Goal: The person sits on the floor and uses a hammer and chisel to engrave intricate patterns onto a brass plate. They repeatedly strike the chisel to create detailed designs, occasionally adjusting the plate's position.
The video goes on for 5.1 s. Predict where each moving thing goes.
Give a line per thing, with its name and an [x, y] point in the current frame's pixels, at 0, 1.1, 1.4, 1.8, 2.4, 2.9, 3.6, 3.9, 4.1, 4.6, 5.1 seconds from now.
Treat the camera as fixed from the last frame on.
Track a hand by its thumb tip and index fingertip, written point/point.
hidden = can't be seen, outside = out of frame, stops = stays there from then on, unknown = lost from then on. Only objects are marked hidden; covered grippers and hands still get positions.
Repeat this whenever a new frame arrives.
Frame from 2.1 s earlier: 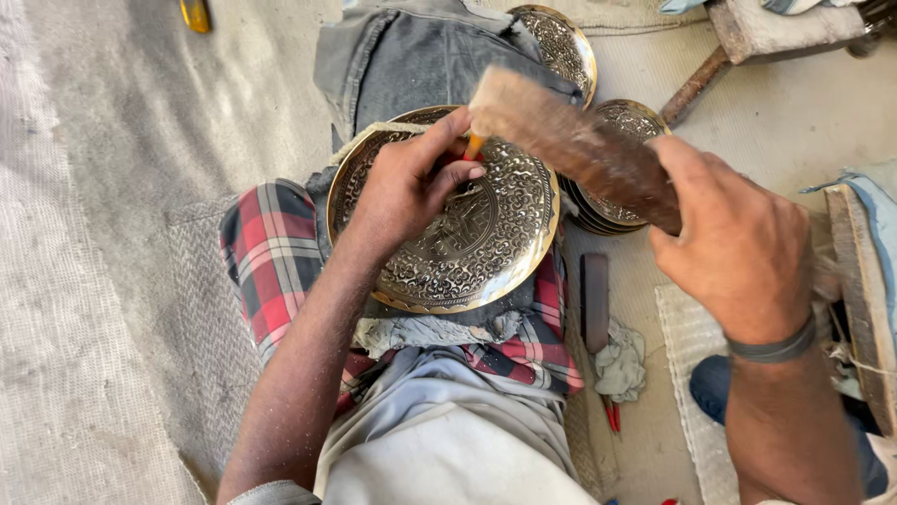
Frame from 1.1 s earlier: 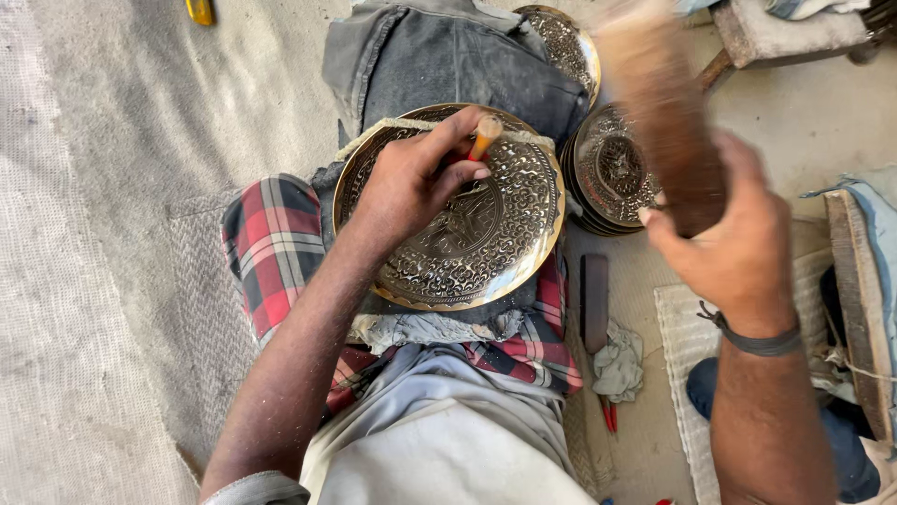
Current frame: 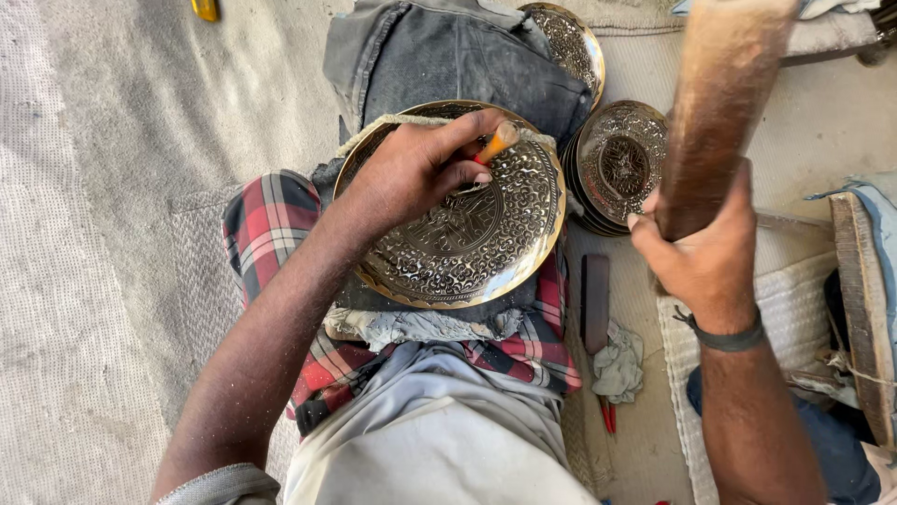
orange-handled chisel: [489, 151] [492, 153] [492, 154] [492, 151] [478, 134] [477, 130] [475, 134] [473, 139] [475, 137] [473, 133] [478, 128]
wooden mallet stick: [715, 126] [684, 132] [602, 164] [613, 163] [613, 156] [752, 106] [661, 100] [581, 141] [583, 142] [632, 116] [652, 112]
left hand: [492, 181]/[504, 119] [489, 182]/[510, 123] [490, 181]/[509, 122] [487, 178]/[507, 120] [478, 167]/[479, 101] [477, 162]/[477, 96] [475, 160]/[483, 100] [478, 166]/[479, 118] [474, 163]/[479, 106] [475, 161]/[480, 97] [477, 160]/[483, 98]
right hand: [638, 221]/[677, 158] [623, 226]/[653, 161] [624, 228]/[657, 166] [628, 234]/[667, 169] [604, 236]/[644, 168] [643, 163]/[678, 119] [635, 190]/[670, 118] [636, 202]/[661, 123] [631, 206]/[658, 122] [639, 202]/[678, 121] [631, 202]/[655, 139]

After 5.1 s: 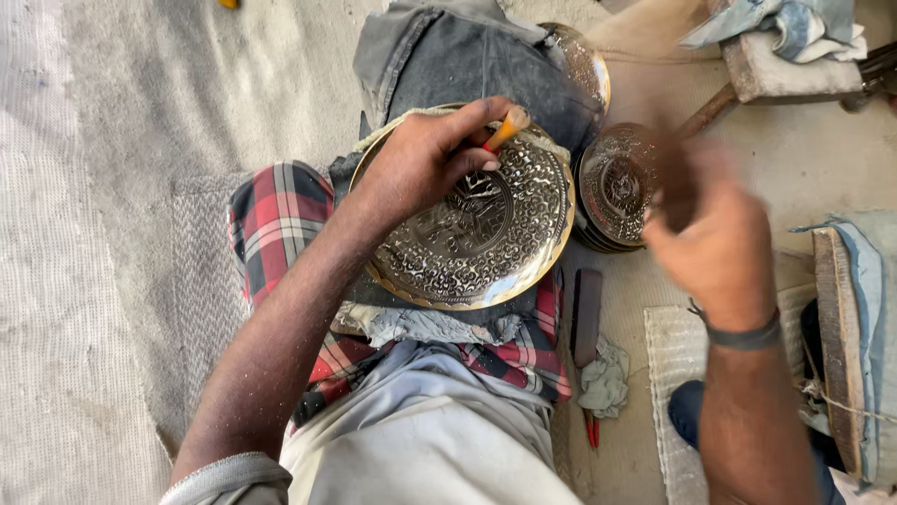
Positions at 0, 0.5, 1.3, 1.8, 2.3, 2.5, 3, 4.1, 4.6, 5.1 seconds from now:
orange-handled chisel: [499, 136] [498, 135] [501, 133] [494, 142] [344, 180] [361, 208] [440, 173] [467, 163] stops
wooden mallet stick: [666, 133] [730, 119] [754, 136] [601, 169] [621, 188] [641, 162] [637, 149] [594, 148] [608, 141] [598, 168]
left hand: [495, 167]/[507, 108] [497, 168]/[509, 107] [497, 164]/[515, 103] [495, 166]/[515, 109] [354, 200]/[347, 155] [365, 225]/[361, 177] [459, 196]/[434, 148] [473, 186]/[465, 133] [473, 185]/[463, 126] [476, 187]/[467, 124]
right hand: [639, 217]/[668, 159] [648, 213]/[678, 148] [643, 203]/[685, 152] [627, 235]/[668, 166] [551, 249]/[586, 221] [575, 219]/[617, 184] [579, 221]/[627, 174] [652, 220]/[658, 155] [639, 224]/[661, 134] [661, 212]/[658, 145]

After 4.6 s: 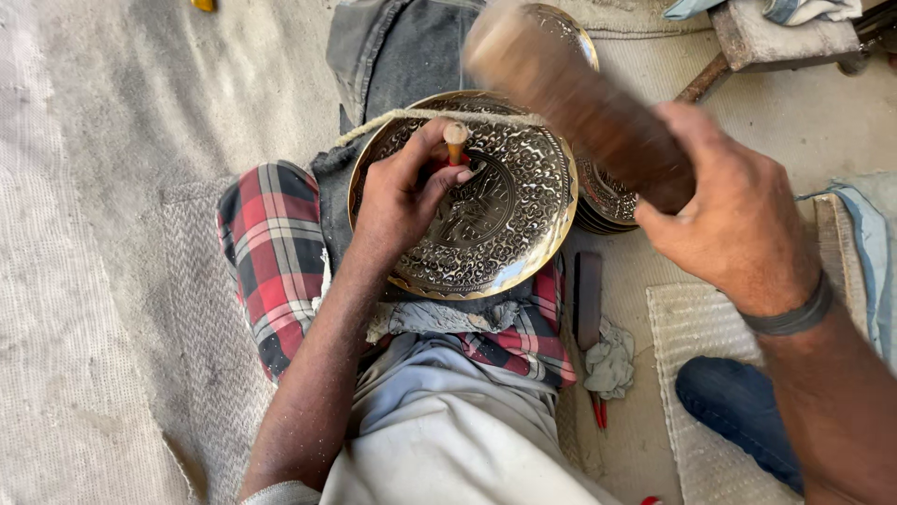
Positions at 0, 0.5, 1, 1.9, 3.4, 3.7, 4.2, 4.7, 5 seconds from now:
orange-handled chisel: [457, 151] [458, 152] [460, 148] [471, 147] [474, 150] [478, 146] [480, 148] [477, 150] [468, 137]
wooden mallet stick: [596, 119] [588, 148] [584, 126] [622, 121] [629, 150] [701, 114] [590, 162] [580, 166] [742, 135]
left hand: [462, 173]/[448, 113] [465, 175]/[452, 111] [464, 175]/[455, 114] [475, 175]/[478, 123] [471, 168]/[488, 112] [470, 169]/[491, 115] [471, 167]/[489, 129] [467, 167]/[491, 128] [467, 165]/[474, 110]
right hand: [632, 203]/[650, 109] [655, 190]/[648, 120] [644, 207]/[663, 121] [637, 204]/[669, 131] [617, 225]/[645, 160] [622, 208]/[668, 149] [630, 231]/[645, 175] [619, 237]/[633, 175] [634, 201]/[690, 139]

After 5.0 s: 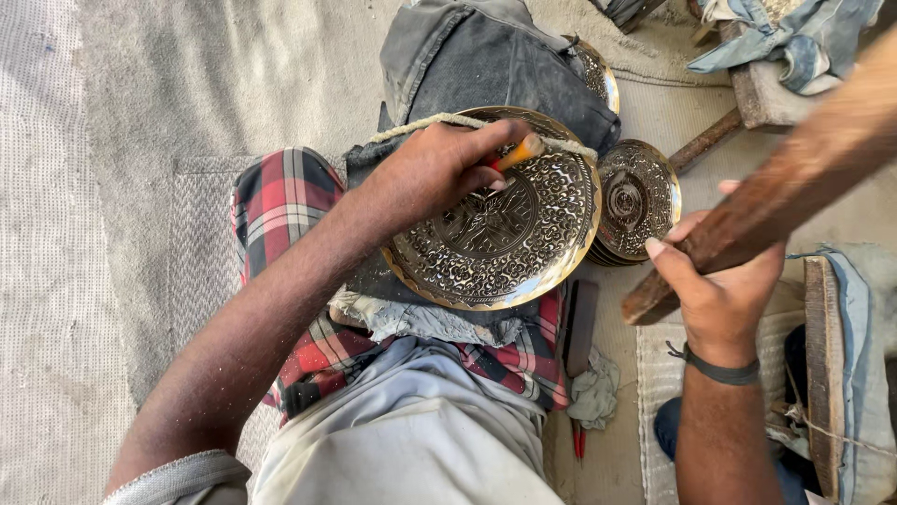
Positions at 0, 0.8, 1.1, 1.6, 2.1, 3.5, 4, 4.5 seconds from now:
wooden mallet stick: [771, 196] [734, 179] [732, 179] [621, 200] [609, 194] [602, 185] [620, 183] [725, 193]
left hand: [506, 184]/[522, 132] [506, 183]/[527, 143] [504, 181]/[530, 143] [502, 182]/[529, 149] [498, 177]/[531, 140] stops
right hand: [659, 243]/[721, 193] [635, 239]/[676, 213] [634, 246]/[670, 219] [624, 268]/[657, 217] [620, 267]/[650, 212] [634, 254]/[661, 202] [639, 255]/[671, 207] [624, 252]/[670, 206]

